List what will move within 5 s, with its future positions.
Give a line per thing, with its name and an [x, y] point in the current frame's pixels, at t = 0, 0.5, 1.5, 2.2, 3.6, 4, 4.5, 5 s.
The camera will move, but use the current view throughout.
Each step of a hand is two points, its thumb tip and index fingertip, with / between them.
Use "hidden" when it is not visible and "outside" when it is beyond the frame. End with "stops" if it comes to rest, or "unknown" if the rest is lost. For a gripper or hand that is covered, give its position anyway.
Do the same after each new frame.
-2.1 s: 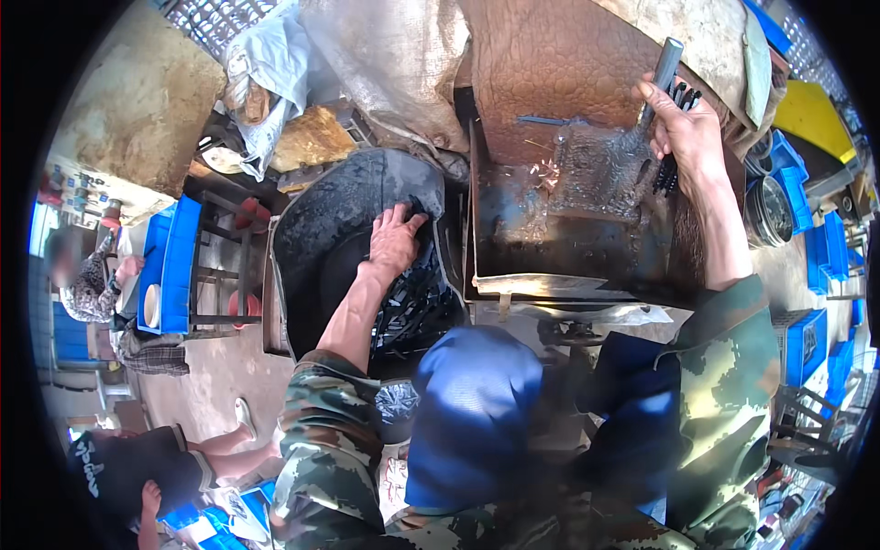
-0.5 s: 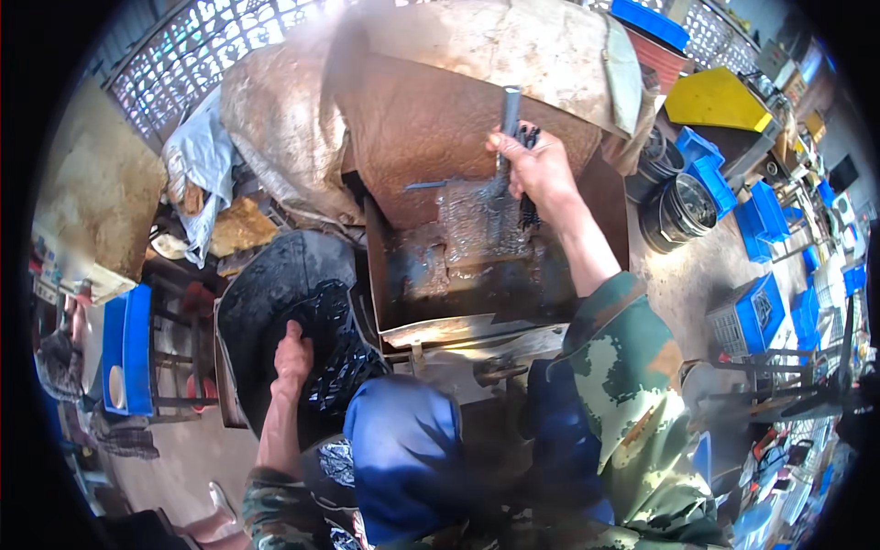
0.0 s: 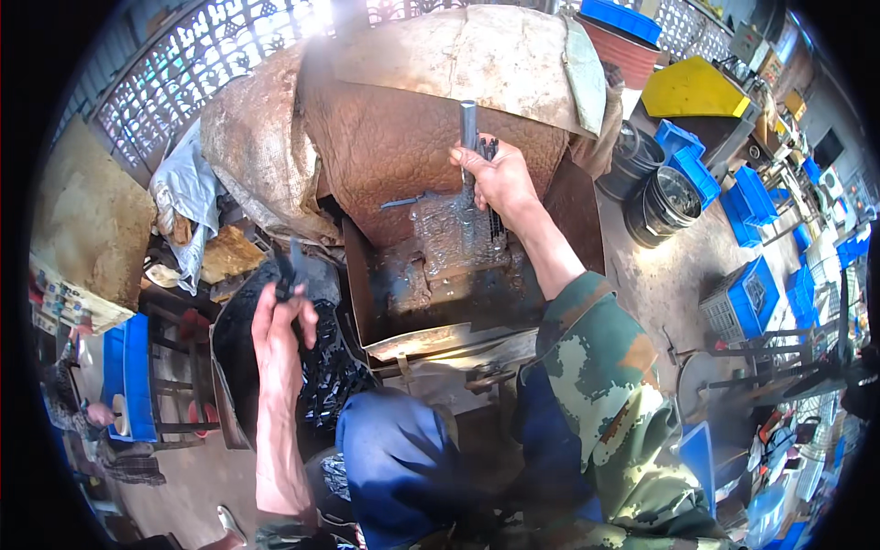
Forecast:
metal clamp fixture with lever handle: [467, 168] [469, 168] [471, 166] hidden [472, 165] [472, 166] [471, 168] [514, 332]
bundle of dark metal blanks: [491, 190] [494, 189] [500, 191] hidden [498, 191] [496, 191] [494, 194] [520, 335]
dark metal plier blank: [282, 272] [402, 173] [383, 181] [385, 180] [386, 178] [381, 180] [374, 173] [421, 208]
dark metal plier blank: [291, 272] [382, 171] [376, 184] [378, 183] [378, 181] [373, 182] [365, 175] [418, 209]
left hand: [293, 297]/[300, 286] [382, 181]/[407, 186] [388, 191]/[403, 205] [390, 191]/[405, 205] [391, 188]/[405, 202] [389, 192]/[400, 203] [386, 189]/[395, 189] [423, 225]/[425, 229]

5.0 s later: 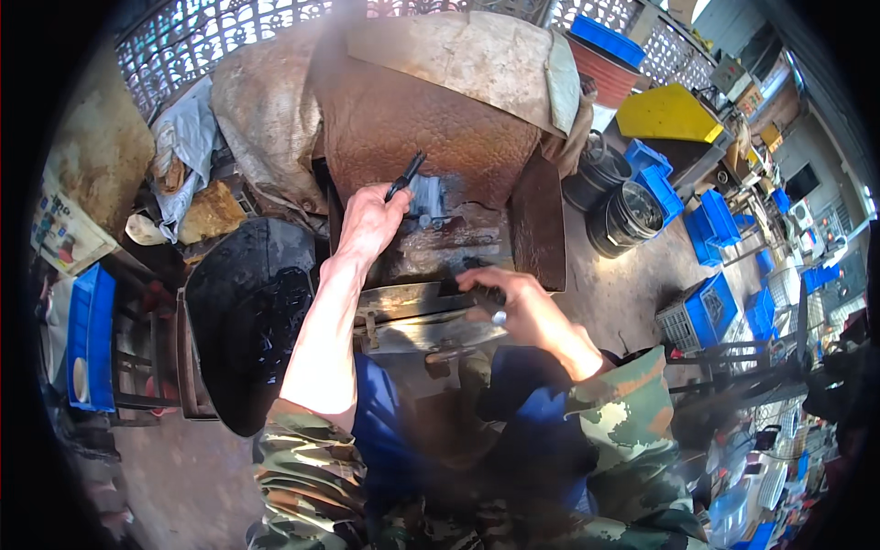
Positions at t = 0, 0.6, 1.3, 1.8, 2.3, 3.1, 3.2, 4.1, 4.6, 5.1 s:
metal clamp fixture with lever handle: [481, 291] [469, 310] [469, 310] [469, 310] [469, 310] [475, 318] [482, 311] [460, 146] [441, 157] [441, 157]
bundle of dark metal blanks: [487, 296] [525, 262] [518, 224] [526, 236] [527, 264] [499, 333] [507, 323] [475, 168] [482, 191] [616, 246]
dark metal plier blank: [404, 179] [405, 228] [430, 188] [426, 230] [422, 219] [415, 199] [418, 195] [396, 155] [418, 156] [522, 201]
dark metal plier blank: [401, 179] [413, 183] [426, 187] [426, 228] [427, 236] hidden hidden hidden [387, 179] [387, 179]
dark metal plier blank: hidden hidden [473, 219] [492, 231] [521, 227] hidden hidden hidden hidden hidden
left hand: [405, 193]/[404, 199] [411, 237]/[409, 237] [429, 206]/[436, 218] [413, 241]/[414, 245] [414, 241]/[417, 233] [405, 210]/[404, 212] [407, 207]/[406, 211] [395, 173]/[404, 175] [423, 170]/[438, 172] [533, 205]/[557, 213]
right hand: [472, 315]/[470, 286] [490, 264]/[490, 263] [492, 208]/[489, 211] [506, 219]/[499, 227] [541, 209]/[530, 221] [490, 346]/[474, 323] [492, 338]/[480, 311] [448, 130]/[453, 137] [500, 132]/[493, 136] [601, 222]/[601, 207]

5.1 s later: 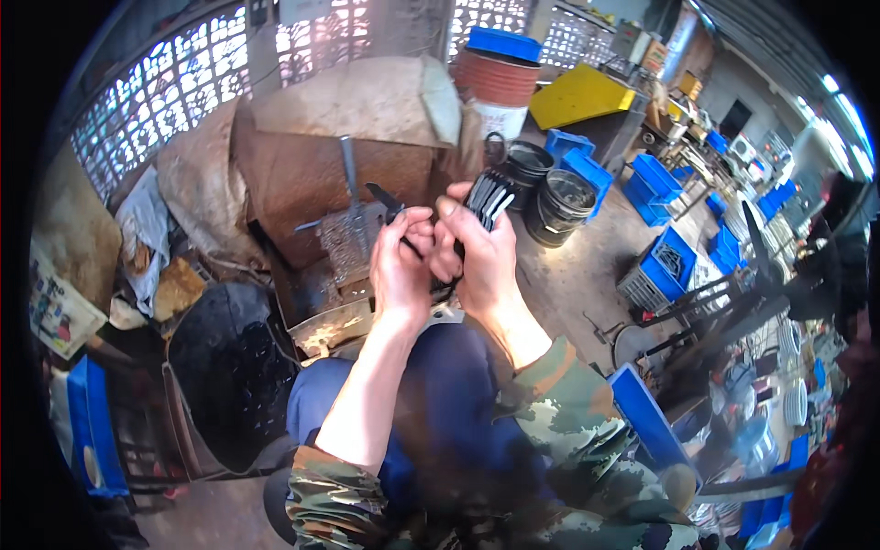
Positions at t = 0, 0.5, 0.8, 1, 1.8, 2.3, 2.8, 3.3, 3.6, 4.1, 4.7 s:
bundle of dark metal blanks: [474, 220] [514, 294] [527, 297] [550, 314] [696, 482] [660, 495] [661, 496] [663, 492] [622, 503] [612, 504] [598, 514]
dark metal plier blank: [393, 210] [455, 248] [490, 270] [521, 290] [535, 323] [528, 329] [531, 332] [534, 335] [531, 339] stops
left hand: [401, 211]/[425, 211] [540, 306]/[546, 290] [530, 274]/[533, 266] [551, 277]/[550, 270] [525, 321]/[521, 318] [520, 327]/[517, 324] [523, 327]/[521, 324] [524, 330]/[525, 326] [522, 334]/[523, 330] stops
right hand: [449, 204]/[456, 194] [500, 340]/[487, 281] [536, 351]/[522, 322] [566, 349]/[553, 357] [702, 491]/[700, 501] [655, 500]/[658, 502] [661, 501]/[665, 503] [663, 506]/[651, 515] [623, 513]/[613, 521] [610, 512]/[599, 518] [594, 518]/[592, 523]

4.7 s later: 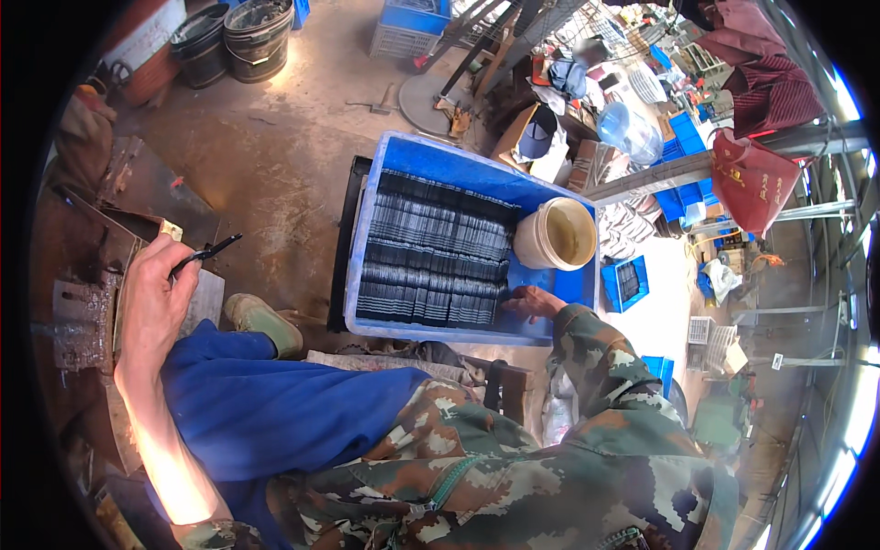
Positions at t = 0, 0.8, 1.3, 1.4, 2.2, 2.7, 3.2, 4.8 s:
dark metal plier blank: [204, 254] [185, 236] hidden hidden hidden hidden hidden hidden
left hand: [191, 265]/[190, 259] [174, 249]/[175, 244] unknown
right hand: [503, 304]/[507, 306] [506, 302]/[507, 281] [440, 238]/[435, 225] [346, 212]/[336, 198] unknown

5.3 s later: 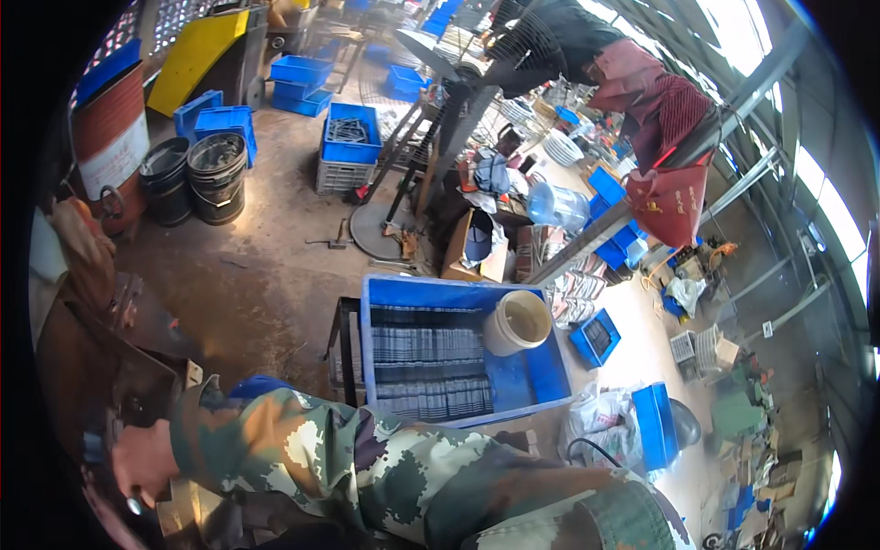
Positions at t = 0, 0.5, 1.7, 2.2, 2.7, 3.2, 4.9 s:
metal clamp fixture with lever handle: [126, 481] hidden [179, 499] [179, 499] [179, 499] [184, 499] hidden
dark metal plier blank: hidden hidden [111, 454] [119, 452] [125, 429] hidden hidden
right hand: [152, 507]/[138, 490] [186, 485]/[176, 477] [95, 449]/[100, 453] [104, 448]/[108, 451] [125, 459]/[125, 449] [195, 473]/[184, 491] unknown

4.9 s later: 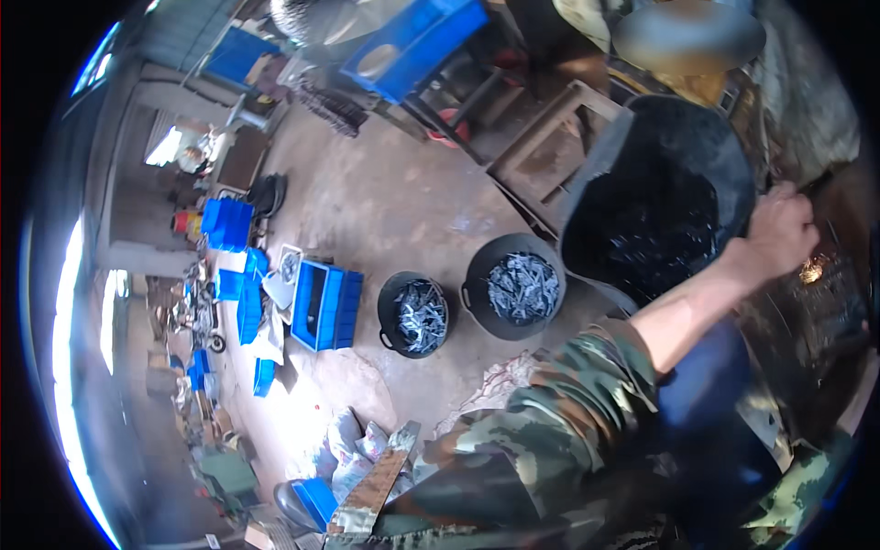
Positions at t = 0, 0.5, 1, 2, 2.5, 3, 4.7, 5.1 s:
pair of dark metal blanks: hidden hidden hidden [663, 196] [673, 197] [803, 195] hidden hidden
left hand: [803, 233]/[799, 226] [635, 251]/[631, 229] [634, 245]/[635, 233] [654, 209]/[656, 215] [666, 207]/[671, 214] [789, 201]/[792, 221] unknown

